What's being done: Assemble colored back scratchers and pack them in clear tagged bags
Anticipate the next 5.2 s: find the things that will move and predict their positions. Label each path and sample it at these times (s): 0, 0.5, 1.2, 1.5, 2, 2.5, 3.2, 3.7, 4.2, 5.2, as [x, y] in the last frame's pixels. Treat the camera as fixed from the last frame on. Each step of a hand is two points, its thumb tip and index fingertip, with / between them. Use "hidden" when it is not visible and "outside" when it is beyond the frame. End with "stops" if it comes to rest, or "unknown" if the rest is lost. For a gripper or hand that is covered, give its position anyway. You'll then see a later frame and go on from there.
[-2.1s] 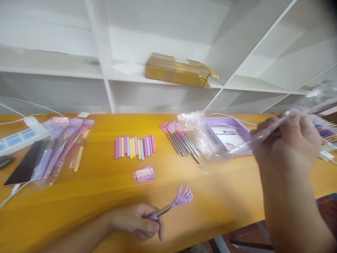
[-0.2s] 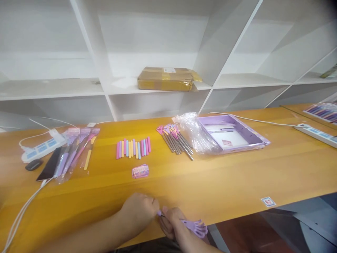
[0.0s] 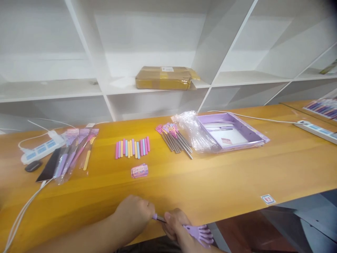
purple claw with metal shaft: [184, 228] [201, 147] [174, 137] stops
purple handle grip: [154, 216] [99, 147] [115, 148] stops
purple claw with metal shaft: [70, 146] [70, 146] [70, 146] [70, 146] [70, 146] [70, 146] [67, 149] [148, 173] [141, 179] [133, 202]
purple handle grip: [62, 164] [62, 164] [62, 164] [62, 164] [62, 164] hidden hidden hidden hidden [102, 222]
clear plastic bag: [66, 155] [66, 155] [66, 155] [66, 155] [66, 155] [71, 149] [64, 153] [143, 178] [136, 184] [125, 209]
pink and purple paper tag: hidden hidden hidden hidden hidden hidden hidden [162, 165] [153, 171] [161, 164]
left hand: [145, 213]/[143, 218] [108, 149]/[105, 146] [112, 154]/[112, 150] [112, 155]/[114, 151] [111, 157]/[113, 151] [80, 155]/[77, 151] [70, 154]/[69, 156] [138, 193]/[137, 190] unknown
right hand: [168, 214]/[179, 237] [190, 142]/[187, 152] [171, 133]/[175, 135] [169, 135]/[173, 137] [157, 156]/[163, 162] [149, 184]/[155, 188] [148, 181]/[154, 185] [154, 164]/[153, 167] [155, 165]/[157, 163] [159, 158]/[160, 163]

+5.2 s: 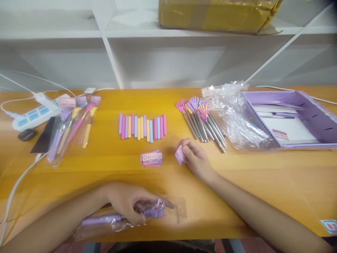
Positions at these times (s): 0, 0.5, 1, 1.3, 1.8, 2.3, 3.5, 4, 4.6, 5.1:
purple claw with metal shaft: [141, 213] [135, 214] [134, 221] [180, 228] [191, 229] [170, 194] [179, 186] [191, 212] [190, 215] [175, 227]
purple handle grip: [100, 220] [101, 220] [102, 220] [148, 215] [157, 213] [148, 201] hidden [154, 189] [152, 190] [151, 191]
clear plastic bag: [129, 219] [125, 220] [128, 224] [172, 237] hidden [318, 146] hidden hidden hidden hidden
pink and purple paper tag: [181, 155] [152, 158] stops
left hand: [142, 223]/[171, 202] [140, 239]/[172, 210] [144, 226]/[153, 238] [136, 242]/[149, 244] [140, 241]/[161, 224] [149, 242]/[148, 211] [150, 189]/[153, 191] [152, 195]/[141, 188] [153, 180]/[151, 183] [157, 179]/[145, 182]
right hand: [182, 149]/[180, 154] [148, 152]/[151, 153] [169, 211]/[172, 202] [238, 204]/[246, 205] unknown

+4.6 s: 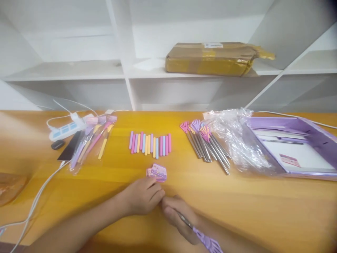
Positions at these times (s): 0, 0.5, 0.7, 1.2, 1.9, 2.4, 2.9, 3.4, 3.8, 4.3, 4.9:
purple claw with metal shaft: [191, 226] [178, 239] [178, 243] [179, 247] [170, 221] [221, 148] [211, 139] [208, 138] [206, 139] [201, 141] hidden
purple handle grip: [158, 204] [157, 205] [157, 204] [154, 198] [121, 139] [128, 140] [129, 141] [129, 140] [130, 139] [129, 140] [127, 140]
left hand: [159, 193]/[156, 197] [162, 194]/[151, 196] [162, 191]/[151, 192] [160, 185]/[149, 188] [122, 144]/[119, 138] [126, 148]/[127, 141] [127, 150]/[129, 142] [128, 148]/[129, 141] [128, 148]/[129, 140] [127, 148]/[129, 140] [99, 138]/[97, 137]
right hand: [164, 211]/[172, 220] [154, 229]/[167, 233] [156, 229]/[164, 230] [160, 229]/[163, 232] [169, 238]/[157, 213] [212, 150]/[206, 158] [212, 135]/[210, 136] [209, 136]/[208, 134] [208, 136]/[207, 135] [189, 153]/[185, 153] [181, 164]/[177, 166]

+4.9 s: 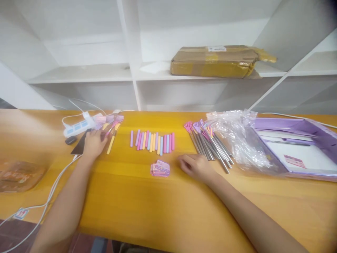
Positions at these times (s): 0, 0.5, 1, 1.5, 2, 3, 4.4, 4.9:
yellow claw with metal shaft: [115, 131] [116, 132] [150, 153] [151, 188] [149, 189] [148, 192] [197, 213] [165, 204]
yellow handle grip: [111, 145] [112, 149] [118, 171] [129, 213] [125, 202] [122, 201] [162, 209] [137, 206]
clear plastic bag: [113, 137] [115, 137] [146, 155] [141, 199] [139, 195] [135, 198] hidden [314, 136]
pink and purple paper tag: [119, 119] [120, 119] [174, 141] [170, 169] [165, 168] [171, 175] [165, 164] [165, 164]
left hand: [107, 134]/[105, 133] [115, 142]/[114, 135] [137, 161]/[144, 150] [160, 191]/[168, 178] [160, 196]/[168, 181] [160, 199]/[170, 183] [141, 229]/[155, 225] [152, 214]/[148, 221]
right hand: [183, 160]/[180, 162] [183, 160]/[179, 161] [183, 159]/[178, 146] [169, 173]/[171, 167] [174, 171]/[171, 167] [176, 169]/[175, 172] unknown

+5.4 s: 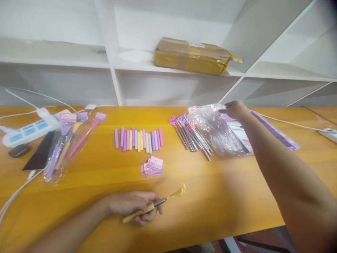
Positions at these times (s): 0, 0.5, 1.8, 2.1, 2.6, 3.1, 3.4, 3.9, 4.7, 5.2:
yellow claw with metal shaft: [168, 198] [172, 203] [177, 216] [176, 208] [193, 195] [206, 144] [203, 129] [195, 132] [199, 133] [199, 133]
yellow handle grip: [138, 214] [154, 198] [152, 202] [149, 194] [109, 146] [110, 139] [114, 140] stops
pink back scratcher: [85, 138] [85, 138] [85, 138] [85, 138] [85, 138] [85, 138] [85, 138] [85, 138] [89, 129] [91, 130]
clear plastic bag: [85, 138] [85, 138] [85, 138] [85, 138] [85, 138] [85, 138] [85, 138] [85, 138] [88, 131] [91, 130]
pink and purple paper tag: [100, 116] [100, 116] [100, 116] [100, 116] [100, 116] [100, 116] [100, 116] [100, 116] [100, 116] [103, 110]
left hand: [150, 217]/[160, 213] [156, 199]/[153, 199] [146, 201]/[144, 201] [143, 193]/[140, 194] [111, 148]/[107, 153] [110, 144]/[107, 132] [113, 147]/[115, 135] [110, 142]/[113, 136] [90, 138]/[90, 131] [92, 137]/[93, 135]
right hand: [226, 100]/[226, 105] [154, 215]/[165, 212] [162, 205]/[173, 215] [166, 200]/[176, 207] [190, 187]/[192, 197] [210, 137]/[203, 146] [198, 121]/[204, 123] [192, 125]/[195, 126] [169, 131]/[174, 136] [177, 126]/[185, 134]

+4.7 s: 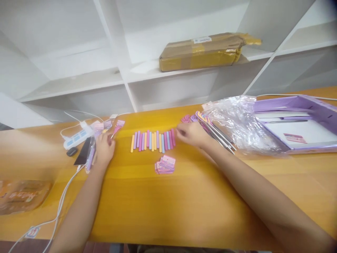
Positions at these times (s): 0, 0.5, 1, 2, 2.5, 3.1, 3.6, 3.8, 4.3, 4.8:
pink back scratcher: [114, 134] [115, 134] [158, 182] [147, 197] [150, 197] [150, 201] [150, 200] [149, 199] [153, 199] [178, 181]
clear plastic bag: [113, 135] [115, 134] [158, 182] [150, 196] [151, 198] [152, 202] [151, 201] [152, 200] [157, 196] [182, 176]
pink and purple paper tag: [121, 123] [123, 117] [179, 155] [174, 171] [182, 164] [167, 164] stops
left hand: [114, 140]/[114, 135] [115, 139]/[115, 138] [163, 183]/[160, 173] [164, 187]/[170, 175] [166, 192]/[174, 180] [166, 203]/[178, 190] [167, 201]/[178, 190] [166, 199]/[173, 199] [167, 193]/[170, 195] [164, 197]/[172, 199]
right hand: [179, 130]/[184, 135] [182, 124]/[191, 132] [176, 166]/[175, 170] [184, 165]/[180, 168] [184, 156]/[186, 162] [168, 172]/[167, 155] [167, 169]/[166, 159] [166, 168]/[166, 157] [173, 172]/[175, 181] [210, 146]/[208, 154]

